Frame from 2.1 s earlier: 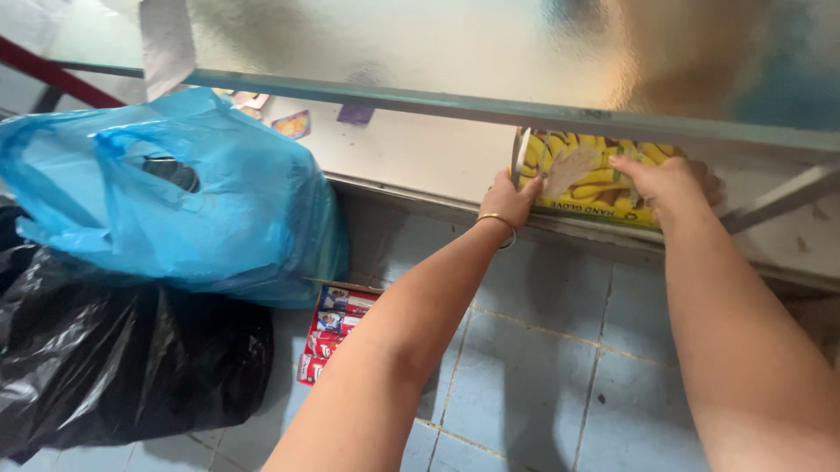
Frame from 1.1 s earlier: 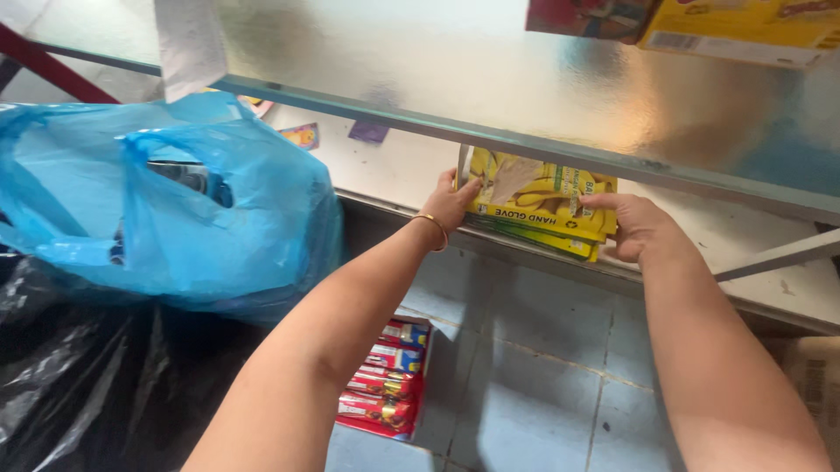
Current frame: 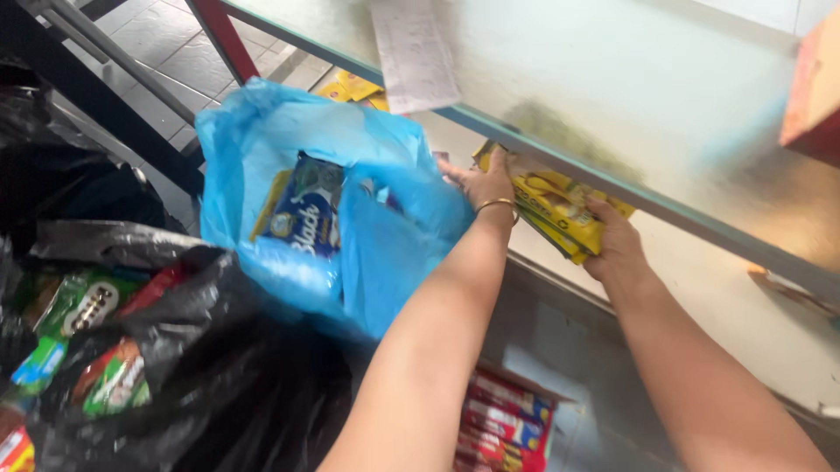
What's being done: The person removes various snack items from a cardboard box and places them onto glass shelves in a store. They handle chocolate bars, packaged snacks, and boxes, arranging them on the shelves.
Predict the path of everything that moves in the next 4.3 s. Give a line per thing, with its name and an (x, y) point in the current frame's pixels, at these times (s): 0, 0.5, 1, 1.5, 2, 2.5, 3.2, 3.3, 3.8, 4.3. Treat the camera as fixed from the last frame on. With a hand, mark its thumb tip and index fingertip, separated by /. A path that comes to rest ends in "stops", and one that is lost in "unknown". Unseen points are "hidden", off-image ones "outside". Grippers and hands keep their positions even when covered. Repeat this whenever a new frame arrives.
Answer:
stack of yellow hand glove packets: (551, 203) (368, 108) (328, 82) stops
white paper receipt: (413, 50) (413, 50) (413, 50) (413, 50) (413, 32) (398, 14) outside stops
left hand: (499, 149)/(434, 160) (385, 141)/(362, 130) (366, 147)/(390, 140) (379, 102)/(398, 107) (433, 70)/(434, 84) (404, 71)/(396, 73) (434, 42)/(416, 26) (487, 47)/(471, 30) outside outside
right hand: (589, 200)/(594, 193) (422, 112)/(430, 109) (371, 137)/(381, 138) (457, 195)/(457, 177) (458, 75)/(487, 81) (463, 41)/(466, 41) (479, 73)/(488, 52) (510, 95)/(518, 75) (534, 23)/(530, 28) outside

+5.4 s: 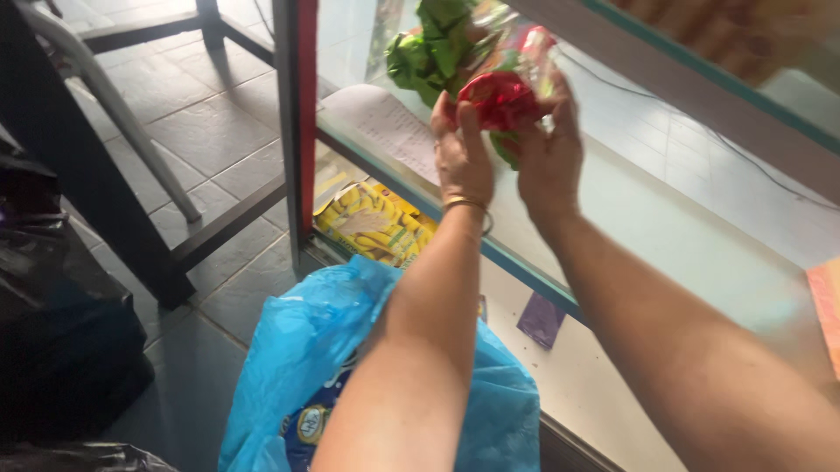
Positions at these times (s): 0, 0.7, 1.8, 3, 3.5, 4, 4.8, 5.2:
red biscuit roll pack: (505, 92) hidden hidden outside outside outside outside outside
left hand: (463, 115)/(446, 103) outside outside outside outside outside (448, 291)/(478, 230) (529, 242)/(540, 224)
right hand: (538, 115)/(536, 105) outside outside outside outside outside (486, 255)/(491, 242) (565, 163)/(601, 185)

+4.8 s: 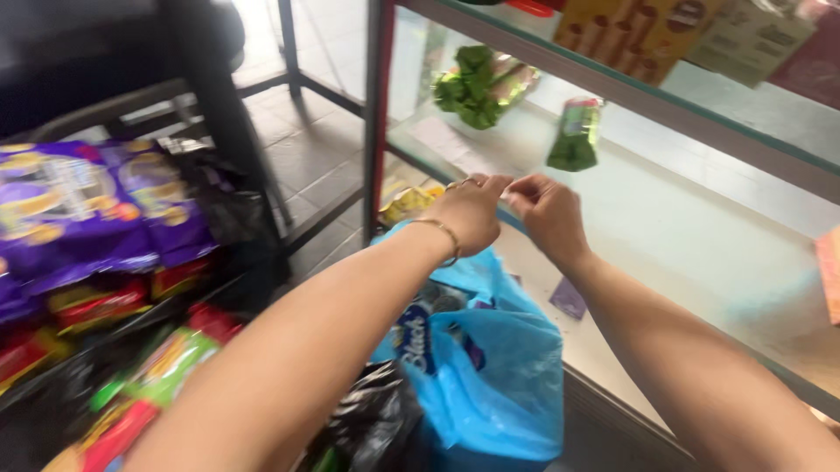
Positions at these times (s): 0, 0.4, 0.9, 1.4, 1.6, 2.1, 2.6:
green biscuit roll pack: (576, 134) (576, 134) (565, 120) (435, 255) (268, 378) outside outside
left hand: (489, 216)/(505, 178) (542, 197)/(549, 185) (538, 202)/(538, 201) (324, 125)/(322, 133) (84, 271)/(177, 260) outside (297, 381)/(264, 322)
right hand: (512, 197)/(515, 190) (564, 139)/(594, 154) (556, 129)/(566, 142) (492, 223)/(465, 212) (418, 317)/(372, 244) (310, 358)/(223, 340) (349, 323)/(311, 289)

